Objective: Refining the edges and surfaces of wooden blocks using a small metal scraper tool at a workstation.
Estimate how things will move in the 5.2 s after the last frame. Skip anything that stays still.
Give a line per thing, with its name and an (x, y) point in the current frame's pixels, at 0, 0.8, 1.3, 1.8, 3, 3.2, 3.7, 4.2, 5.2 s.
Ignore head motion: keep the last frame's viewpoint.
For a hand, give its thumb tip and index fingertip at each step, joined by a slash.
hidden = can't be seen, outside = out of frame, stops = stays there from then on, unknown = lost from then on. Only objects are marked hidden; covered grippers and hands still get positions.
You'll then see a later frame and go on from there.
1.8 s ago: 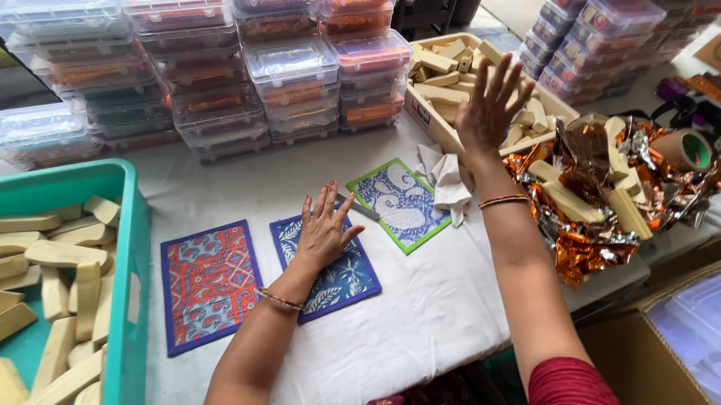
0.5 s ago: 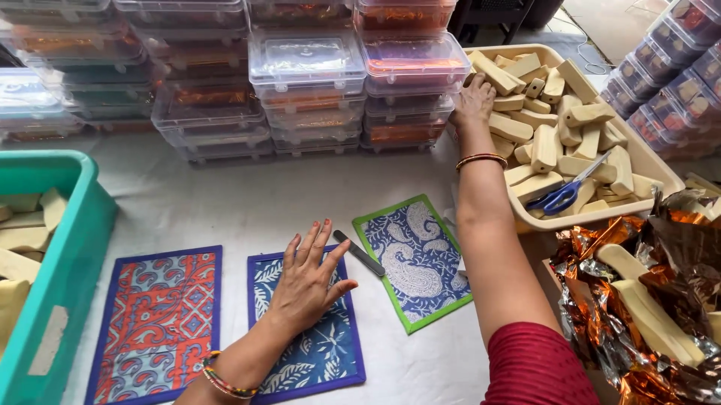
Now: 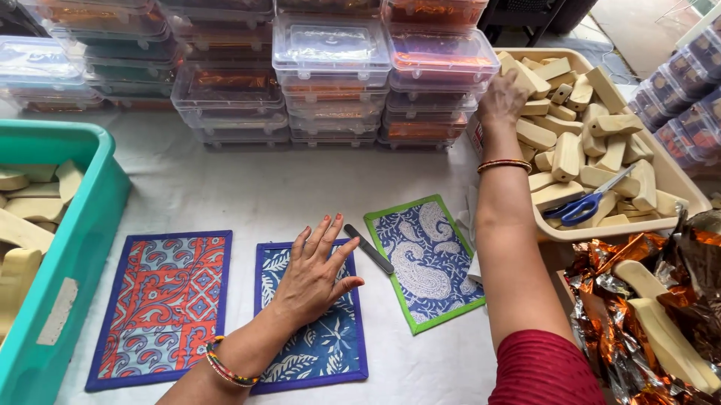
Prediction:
pale wooden block: (522, 77) (374, 160) (309, 275) (332, 274) (306, 255) (310, 255) (305, 261) stops
pale wooden block: hidden (368, 180) (291, 354) (291, 354) (378, 264) (376, 280) stops
flat metal scraper: (370, 250) (370, 250) (344, 232) (371, 218) (393, 211) (325, 266) (317, 267) (328, 265) (321, 275)
left hand: (363, 283)/(356, 239) (348, 258)/(336, 225) (291, 241)/(285, 219) (331, 280)/(322, 237) (290, 244)/(298, 219) (294, 243)/(301, 220) (294, 247)/(306, 225) (298, 247)/(311, 231) (295, 248)/(307, 232)
right hand: (488, 87)/(492, 79) (402, 168)/(411, 164) (342, 244)/(351, 245) (376, 245)/(383, 229) (385, 237)/(401, 232) (333, 276)/(340, 265) (322, 282)/(332, 274) (335, 282)/(344, 281) (327, 291)/(337, 285)

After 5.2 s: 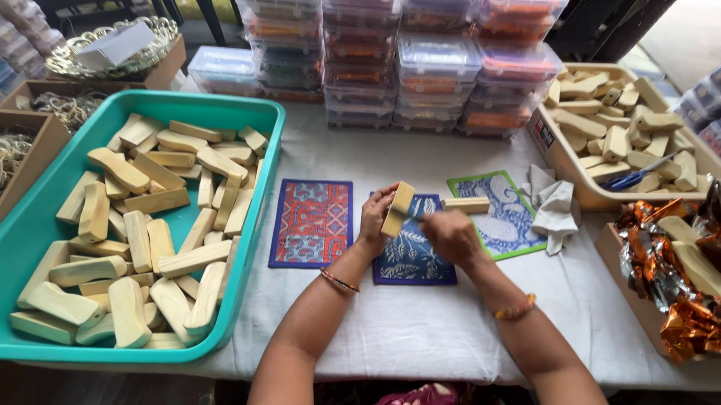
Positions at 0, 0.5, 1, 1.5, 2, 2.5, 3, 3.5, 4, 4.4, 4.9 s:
pale wooden block: (398, 209) (398, 211) (403, 209) (401, 209) (395, 207) (378, 196) (403, 215) (403, 209) stops
flat metal scraper: (410, 217) (415, 211) (418, 207) (416, 203) (418, 197) (429, 191) (420, 195) (419, 199) (423, 200) (430, 205) (424, 193)
left hand: (391, 193)/(400, 184) (391, 195)/(401, 186) (398, 191)/(406, 186) (395, 192)/(405, 185) (389, 191)/(398, 182) (368, 181)/(370, 171) (399, 193)/(408, 188) (397, 191)/(407, 184) stops
right hand: (419, 224)/(426, 222) (421, 221)/(428, 220) (425, 219)/(430, 218) (420, 218)/(425, 216) (423, 211)/(429, 213) (436, 206)/(439, 211) (422, 215)/(429, 217) (422, 219)/(427, 219) (421, 215)/(428, 219) (438, 205)/(440, 209) (427, 213)/(431, 220)

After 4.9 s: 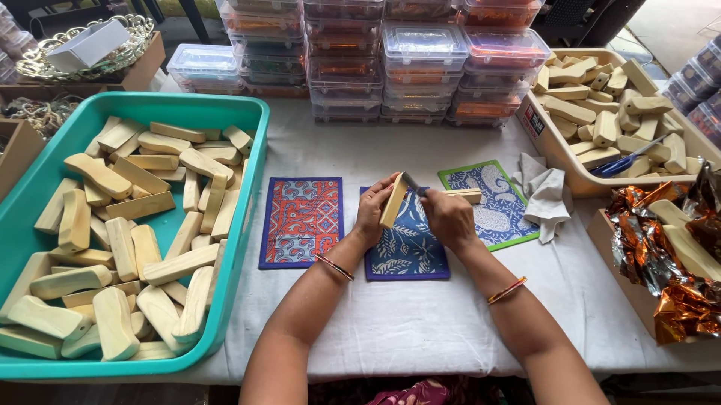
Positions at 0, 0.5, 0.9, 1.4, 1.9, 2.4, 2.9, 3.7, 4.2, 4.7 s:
pale wooden block: (460, 197) (460, 197) (460, 197) (460, 197) (460, 197) (460, 197) (460, 197) (460, 197) (456, 196) (436, 186)
flat metal scraper: (415, 186) (416, 193) (402, 209) (409, 193) (414, 190) (416, 188) (414, 183) (401, 212) (427, 186) (452, 161)
left hand: (390, 186)/(400, 174) (395, 183)/(403, 172) (384, 171)/(405, 169) (390, 177)/(400, 170) (389, 178)/(398, 169) (389, 176)/(396, 160) (385, 172)/(401, 164) (401, 184)/(412, 175) (406, 192)/(407, 184) (421, 194)/(415, 183)
right hand: (419, 206)/(423, 213) (420, 204)/(424, 207) (413, 211)/(421, 210) (420, 202)/(427, 204) (421, 201)/(429, 200) (424, 203)/(431, 202) (421, 202)/(427, 208) (423, 210)/(427, 211) (447, 193)/(465, 178) (451, 174)/(441, 188)

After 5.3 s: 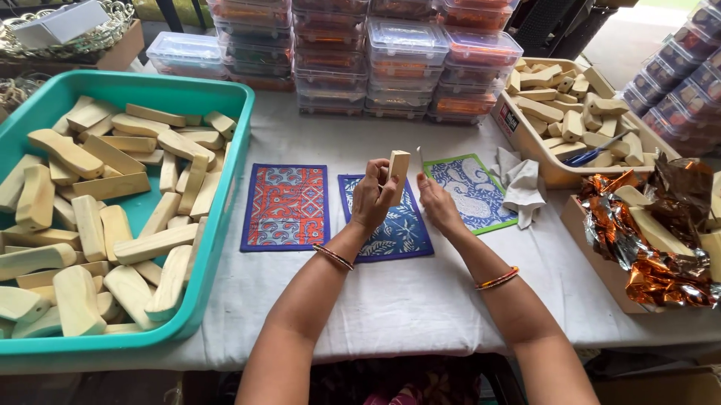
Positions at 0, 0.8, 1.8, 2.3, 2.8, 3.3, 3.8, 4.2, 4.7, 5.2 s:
pale wooden block: (397, 177) (381, 179) (381, 182) (379, 184) (387, 185) stops
flat metal scraper: (421, 163) (392, 181) (380, 197) (403, 170) (403, 172) (403, 175) (407, 163) (391, 182) (398, 176) (411, 163)
left hand: (395, 178)/(389, 167) (369, 166)/(386, 172) (372, 169)/(385, 159) (373, 173)/(382, 166) (381, 175)/(393, 172) (379, 175)/(388, 157) stops
right hand: (420, 177)/(421, 194) (398, 194)/(403, 192) (393, 198)/(404, 202) (412, 183)/(415, 185) (400, 189)/(408, 190) (399, 193)/(407, 194) (409, 185)/(414, 188) (400, 189)/(406, 190) (397, 188)/(405, 192) (416, 180)/(414, 188)

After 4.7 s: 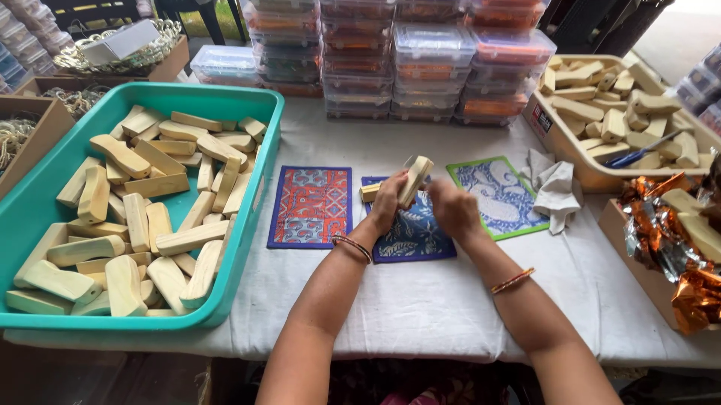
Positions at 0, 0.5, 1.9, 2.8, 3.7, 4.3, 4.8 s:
flat metal scraper: (426, 179) (439, 166) (429, 165) (426, 182) (432, 175) (417, 186) (420, 185)
left hand: (404, 175)/(419, 171) (402, 176)/(417, 170) (398, 175)/(406, 160) (397, 180)/(410, 168) (404, 172)/(404, 160) (398, 171)/(409, 163) (384, 163)/(412, 164)
right hand: (424, 191)/(433, 195) (444, 183)/(443, 191) (431, 187)/(439, 196) (422, 189)/(432, 192) (438, 185)/(442, 187) (421, 197)/(427, 195) (424, 193)/(429, 194)

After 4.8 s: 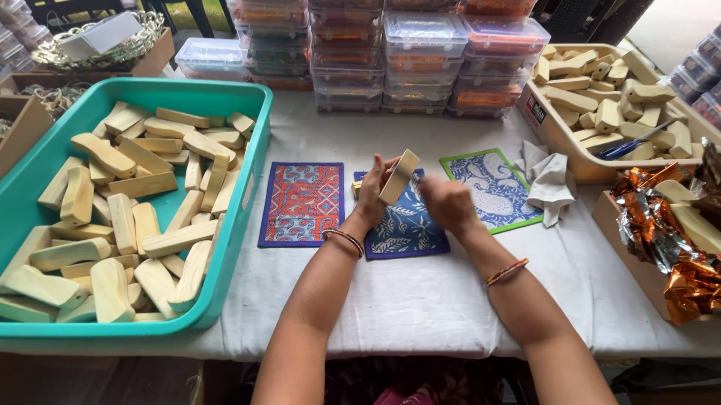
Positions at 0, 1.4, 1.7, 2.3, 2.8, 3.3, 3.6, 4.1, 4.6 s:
flat metal scraper: (412, 178) (394, 202) (397, 200) (403, 196) (399, 198) (394, 198) (407, 187) (419, 170) (404, 192)
left hand: (376, 156)/(404, 157) (390, 168)/(401, 158) (392, 168)/(403, 162) (392, 170)/(402, 162) (391, 169)/(402, 162) (393, 168)/(401, 159) (390, 166)/(398, 156) (388, 163)/(404, 155) (385, 162)/(403, 164)

